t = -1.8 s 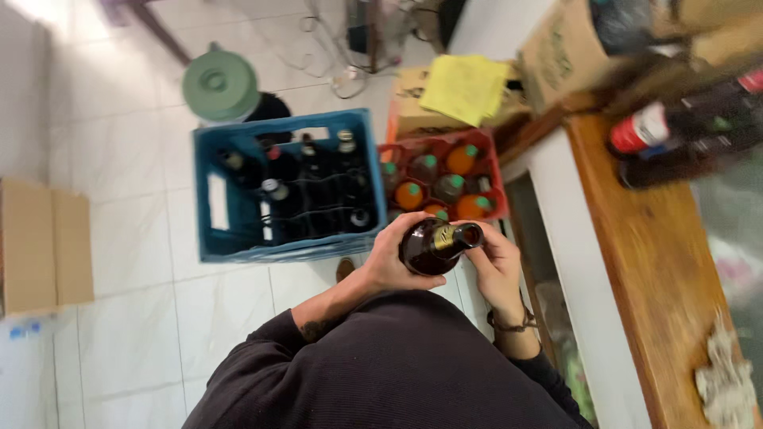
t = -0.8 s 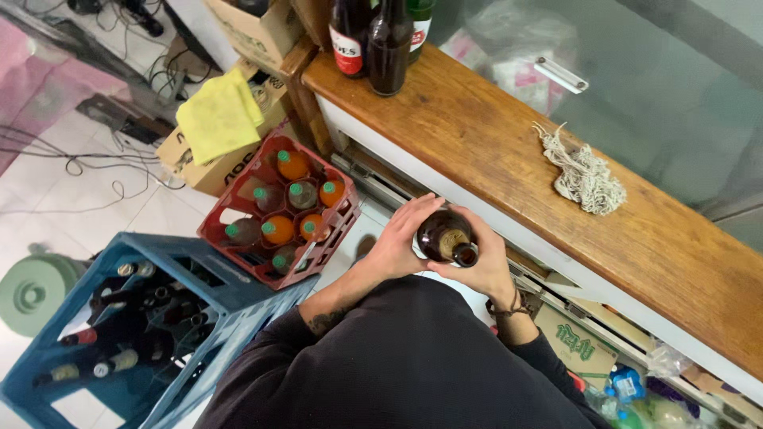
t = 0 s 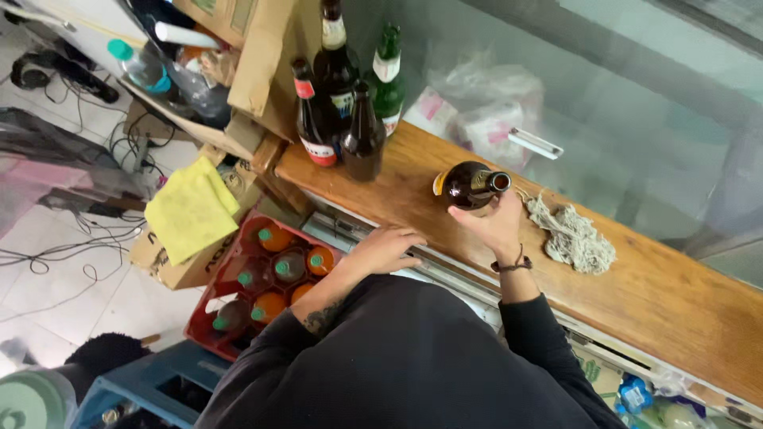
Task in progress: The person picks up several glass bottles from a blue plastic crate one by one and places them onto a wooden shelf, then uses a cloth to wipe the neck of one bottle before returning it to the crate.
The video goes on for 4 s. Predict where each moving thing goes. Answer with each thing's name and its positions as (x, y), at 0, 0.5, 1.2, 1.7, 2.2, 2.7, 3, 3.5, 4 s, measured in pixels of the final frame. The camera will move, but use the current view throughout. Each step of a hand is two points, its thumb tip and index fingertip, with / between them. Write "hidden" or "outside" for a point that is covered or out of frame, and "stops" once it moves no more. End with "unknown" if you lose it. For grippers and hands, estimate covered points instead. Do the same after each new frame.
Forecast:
brown bottle with gold neck label: (467, 186) (448, 139) (433, 121) (426, 110) stops
left hand: (421, 261)/(423, 245) (412, 229)/(416, 213) (407, 222)/(409, 210) (408, 232)/(403, 220) (403, 284)/(398, 271) (369, 362)/(362, 355) (328, 402)/(319, 392) outside outside
right hand: (451, 210)/(480, 175) (428, 154)/(454, 128) (410, 136)/(436, 105) (413, 170)/(447, 124) (402, 269)/(401, 248) (373, 359)/(363, 342) (328, 406)/(317, 390) outside outside

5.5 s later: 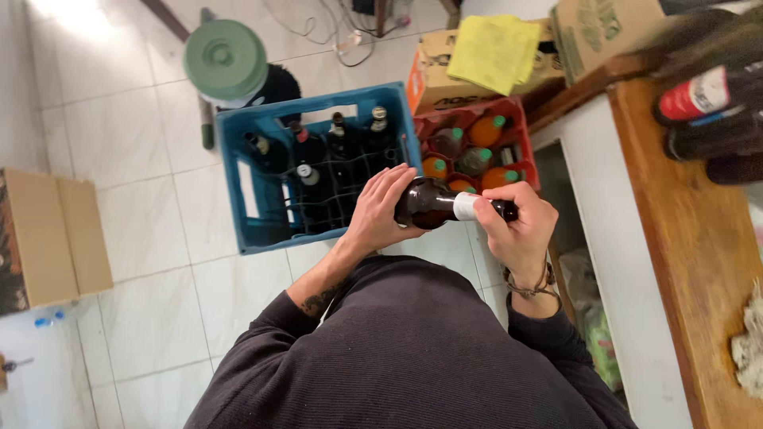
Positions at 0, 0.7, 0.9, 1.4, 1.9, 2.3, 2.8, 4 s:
brown bottle with white neck label: (441, 205) (519, 239) (562, 263) (633, 292) (676, 255) (701, 211) (710, 203) (702, 175)
left hand: (433, 225)/(417, 171) (534, 284)/(530, 211) (567, 302)/(576, 230) (644, 337)/(672, 270) (715, 288)/(756, 230) (718, 207)/(750, 168) (694, 189)/(706, 180) (662, 205)/(671, 196)
right hand: (473, 197)/(484, 196) (560, 285)/(578, 242) (581, 299)/(595, 256) (632, 331)/(675, 278) (640, 265)/(689, 243) (688, 208)/(748, 205) (692, 192)/(735, 201) (688, 197)/(718, 195)

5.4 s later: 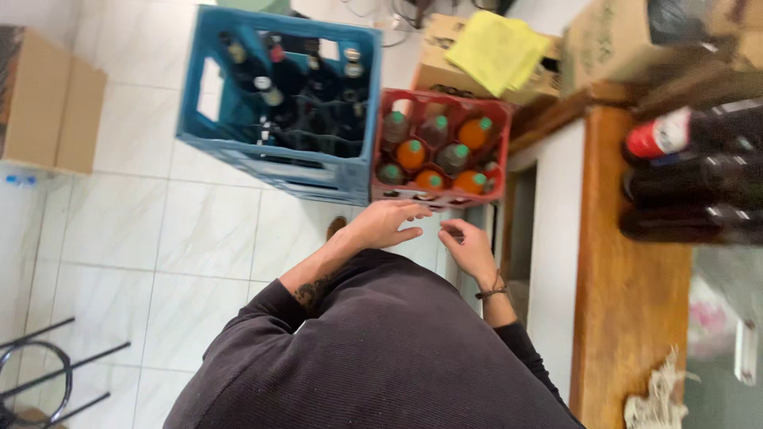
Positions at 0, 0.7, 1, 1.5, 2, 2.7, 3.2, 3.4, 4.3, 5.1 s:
capped brown bottle with silver neck label: (274, 100) (274, 100) (274, 100) (276, 102) (223, 54) (322, 126) (454, 202) (504, 248) (623, 342) (672, 299)
left hand: (422, 231)/(429, 217) (276, 111)/(273, 103) (282, 113)/(267, 84) (281, 106)/(283, 92) (212, 36)/(228, 26) (254, 9)/(302, 22) (461, 125)/(502, 146) (554, 219)/(577, 228) (694, 391)/(718, 385) (601, 238)/(591, 237)
right hand: (440, 233)/(439, 224) (329, 149)/(323, 145) (324, 147)/(318, 143) (318, 143)/(316, 141) (322, 146)/(320, 144) (368, 195)/(353, 149) (417, 256)/(456, 205) (455, 271)/(509, 240) (582, 332)/(647, 342) (649, 280)/(683, 300)

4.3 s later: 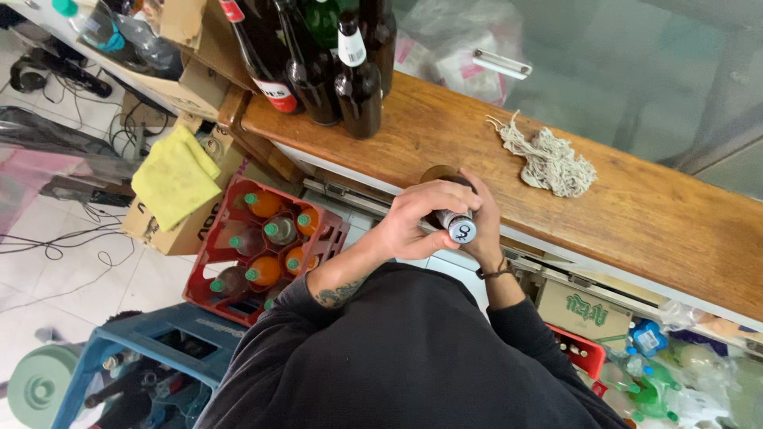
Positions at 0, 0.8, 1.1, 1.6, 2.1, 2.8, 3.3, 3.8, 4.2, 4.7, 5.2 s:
capped brown bottle with silver neck label: (449, 205) (448, 95) (439, 80) (430, 78) (423, 68) stops
brown bottle with red label: (109, 421) (109, 421) (109, 421) (109, 421) (109, 421) (109, 421) (109, 421) (109, 421) (109, 421) (109, 421) outside
left hand: (459, 246)/(467, 206) (369, 158)/(369, 162) (370, 157)/(367, 159) (369, 155)/(364, 159) (368, 154)/(364, 160) (369, 242)/(367, 241) (350, 295)/(347, 298) (264, 351)/(263, 351) (130, 418)/(128, 416) (110, 413)/(91, 417) outside/(85, 425)
right hand: (436, 230)/(463, 168) (419, 126)/(448, 98) (410, 110)/(436, 82) (402, 106)/(426, 80) (395, 116)/(431, 72) (390, 221)/(384, 215) (377, 296)/(370, 287) (290, 332)/(283, 322) (205, 361)/(193, 361) (179, 381)/(170, 382) (188, 378)/(177, 380)

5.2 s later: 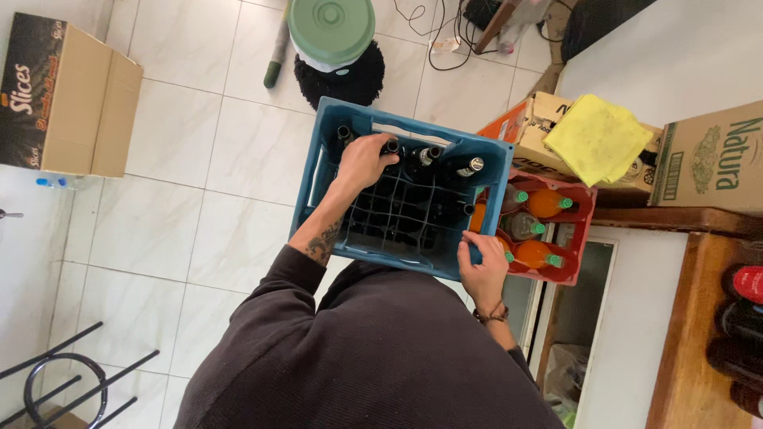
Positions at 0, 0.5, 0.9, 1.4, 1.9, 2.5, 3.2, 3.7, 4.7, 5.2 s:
brown bottle with red label: (389, 153) (396, 183) (449, 273) (565, 359) (608, 426) outside outside outside outside outside
left hand: (395, 157)/(391, 138) (377, 168)/(400, 147) (402, 186)/(451, 209) (646, 372)/(659, 396) outside outside (649, 368)/(668, 363) (646, 374)/(661, 364) (661, 380)/(672, 369) (657, 378)/(671, 367)
right hand: (463, 241)/(462, 233) (462, 243)/(461, 235) (506, 282)/(501, 228) (507, 370)/(536, 318) (565, 421)/(612, 415) outside outside (738, 422)/outside (714, 391)/(759, 423) (711, 408)/outside

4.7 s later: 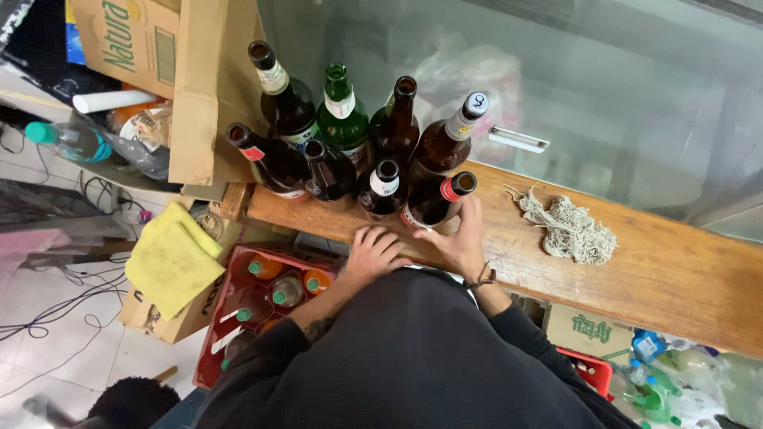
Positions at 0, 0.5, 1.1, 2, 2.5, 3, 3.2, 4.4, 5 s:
left hand: (414, 260)/(405, 243) (414, 258)/(405, 241) (418, 298)/(412, 287) (371, 391)/(366, 388) outside outside outside outside outside
right hand: (415, 236)/(451, 192) (430, 245)/(461, 201) (435, 318)/(429, 308) (395, 400)/(385, 398) outside outside outside outside outside

